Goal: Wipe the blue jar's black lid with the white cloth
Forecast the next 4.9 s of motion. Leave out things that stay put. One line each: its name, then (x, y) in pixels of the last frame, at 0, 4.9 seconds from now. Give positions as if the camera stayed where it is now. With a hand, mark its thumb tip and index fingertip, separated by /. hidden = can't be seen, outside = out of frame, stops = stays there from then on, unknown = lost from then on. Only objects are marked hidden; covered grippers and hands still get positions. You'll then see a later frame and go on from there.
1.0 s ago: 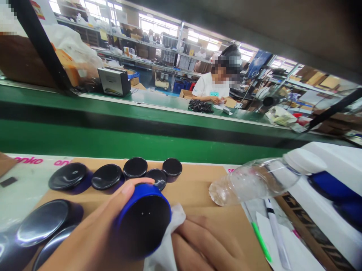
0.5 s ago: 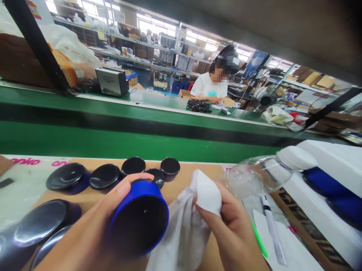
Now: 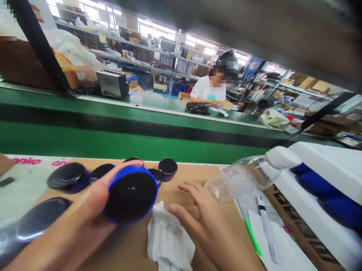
blue jar with black face: (131, 194) (155, 212)
glossy black round lid: (167, 169) (152, 189)
left hand: (129, 171)/(126, 163) (137, 214)/(150, 182)
right hand: (172, 202)/(173, 187) (166, 229)/(176, 179)

